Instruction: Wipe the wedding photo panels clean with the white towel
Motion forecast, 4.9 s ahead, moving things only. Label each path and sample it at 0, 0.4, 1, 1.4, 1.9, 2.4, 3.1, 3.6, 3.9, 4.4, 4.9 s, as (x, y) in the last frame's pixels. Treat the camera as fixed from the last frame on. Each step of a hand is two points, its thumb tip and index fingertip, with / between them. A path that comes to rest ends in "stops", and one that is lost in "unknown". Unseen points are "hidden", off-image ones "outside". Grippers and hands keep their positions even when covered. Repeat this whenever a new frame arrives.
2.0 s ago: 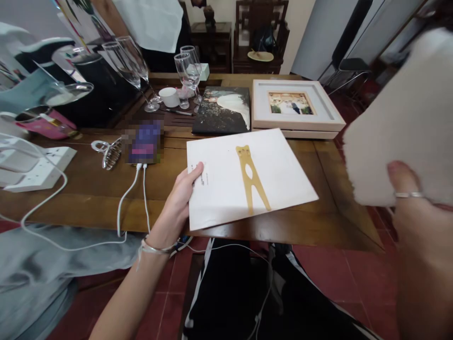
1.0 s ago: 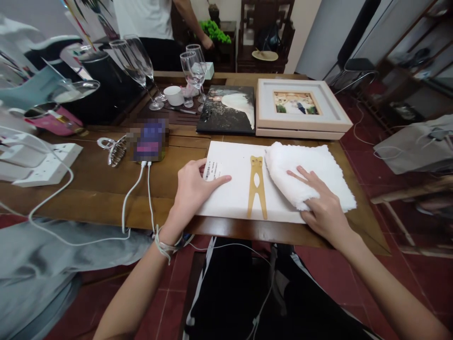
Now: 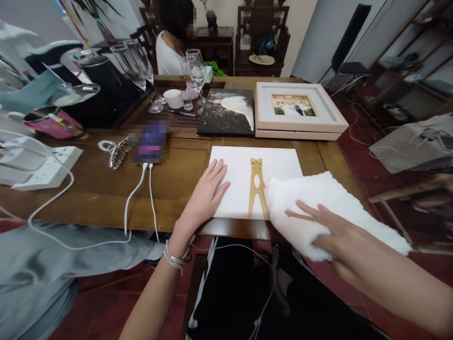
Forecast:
fluffy white towel: (328, 213) (296, 155) (300, 163) (316, 199) (293, 159) (295, 198) (290, 213) (271, 164) (276, 215) (258, 164) (271, 171)
right hand: (336, 248)/(315, 254) (300, 178)/(288, 183) (305, 186)/(289, 189) (327, 233)/(311, 238) (294, 180)/(280, 181) (291, 232)/(279, 236) (282, 253)/(269, 254) (254, 186)/(246, 184) (245, 245)/(250, 248) (239, 186)/(234, 186) (265, 194)/(250, 195)

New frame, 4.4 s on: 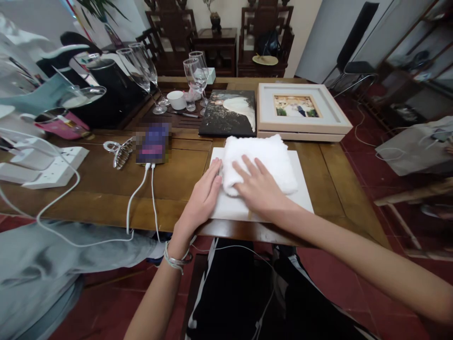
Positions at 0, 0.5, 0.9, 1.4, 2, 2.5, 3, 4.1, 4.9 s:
fluffy white towel: (259, 165) (272, 173) (245, 149) (313, 175) (298, 153) (326, 215) (294, 170) (286, 211) (270, 207)
left hand: (220, 177)/(224, 161) (225, 180)/(230, 169) stops
right hand: (240, 187)/(235, 187) (265, 196)/(251, 197) (240, 163)/(231, 165) (320, 205)/(312, 207) (304, 173)/(296, 177) (336, 255)/(312, 255) (291, 194)/(276, 194) (265, 239)/(254, 240) (251, 235)/(242, 232)

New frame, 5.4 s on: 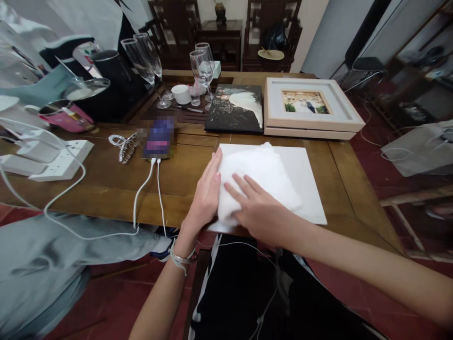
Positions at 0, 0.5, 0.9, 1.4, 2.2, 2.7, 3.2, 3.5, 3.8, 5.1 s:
fluffy white towel: (258, 183) (264, 151) (264, 146) (330, 230) (330, 216) (305, 151) (324, 210) (295, 159) (292, 218) (278, 155)
left hand: (220, 173)/(225, 152) (232, 179)/(239, 171) (231, 181)/(238, 171) (232, 181)/(240, 171) (232, 180)/(240, 172) (232, 180)/(239, 171) (232, 181)/(240, 171) (232, 180)/(239, 171) (232, 181)/(238, 169) (234, 178)/(242, 167)
right hand: (238, 215)/(236, 212) (252, 167)/(244, 168) (260, 161)/(252, 162) (340, 267)/(327, 274) (340, 253)/(321, 258) (301, 171)/(286, 171) (343, 245)/(320, 249) (284, 179)/(267, 170) (279, 254)/(261, 250) (268, 177)/(251, 168)

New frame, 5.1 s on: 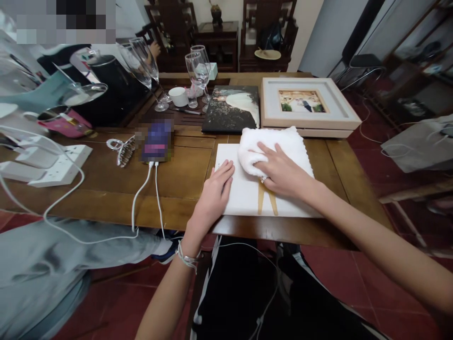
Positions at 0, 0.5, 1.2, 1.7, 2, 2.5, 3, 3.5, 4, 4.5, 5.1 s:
fluffy white towel: (275, 155) (278, 202) (260, 203) (263, 150) (251, 145) (303, 157) (309, 180) (315, 194) (292, 154) (279, 173) (275, 212)
left hand: (232, 178)/(239, 168) (231, 177)/(240, 168) (218, 179)/(226, 151) (234, 180)/(239, 168) (233, 180)/(238, 168) (232, 181)/(237, 167) (234, 181)/(237, 168) (233, 180)/(237, 168) (233, 180)/(238, 167) (233, 181)/(240, 168) (230, 183)/(241, 169)
right hand: (266, 177)/(248, 169) (264, 235)/(247, 227) (246, 240)/(236, 239) (255, 166)/(244, 166) (244, 157)/(235, 158) (299, 175)/(292, 178) (322, 206)/(307, 208) (326, 221)/(315, 226) (274, 170)/(268, 173) (269, 196)/(254, 193) (265, 249)/(244, 241)

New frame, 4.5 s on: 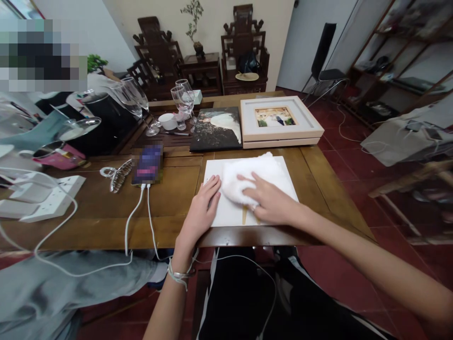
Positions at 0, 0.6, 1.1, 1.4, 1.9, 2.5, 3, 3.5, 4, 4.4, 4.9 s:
fluffy white towel: (258, 181) (258, 217) (256, 169) (246, 214) (241, 161) (285, 163) (286, 176) (289, 197) (274, 168) (262, 219) (259, 174)
left hand: (220, 193)/(226, 181) (218, 196)/(226, 181) (214, 191)/(220, 176) (199, 194)/(206, 170) (221, 194)/(224, 183) (221, 194)/(223, 183) (222, 194)/(224, 185) (221, 193)/(224, 184) (221, 194)/(224, 184) (218, 195)/(226, 185) (221, 194)/(224, 181)
right hand: (253, 204)/(239, 203) (251, 253)/(233, 249) (240, 190)/(229, 185) (240, 251)/(229, 252) (225, 175)/(223, 177) (275, 175)/(277, 181) (282, 188)/(289, 192) (300, 221)/(292, 225) (265, 177)/(263, 181) (260, 253)/(244, 250) (252, 197)/(239, 194)

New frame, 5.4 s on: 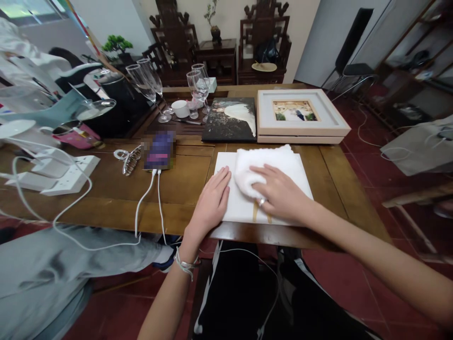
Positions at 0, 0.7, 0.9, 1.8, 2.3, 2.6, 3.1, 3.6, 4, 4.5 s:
fluffy white towel: (270, 174) (271, 184) (271, 169) (245, 157) (297, 162) (312, 199) (301, 160) (316, 219) (292, 163) (296, 197)
right hand: (261, 198)/(250, 191) (267, 211)/(251, 203) (256, 191)/(245, 184) (225, 162)/(230, 167) (283, 157)/(282, 160) (317, 221)/(318, 224) (287, 158)/(287, 162) (324, 234)/(340, 225) (278, 158)/(282, 165) (290, 224)/(280, 224)

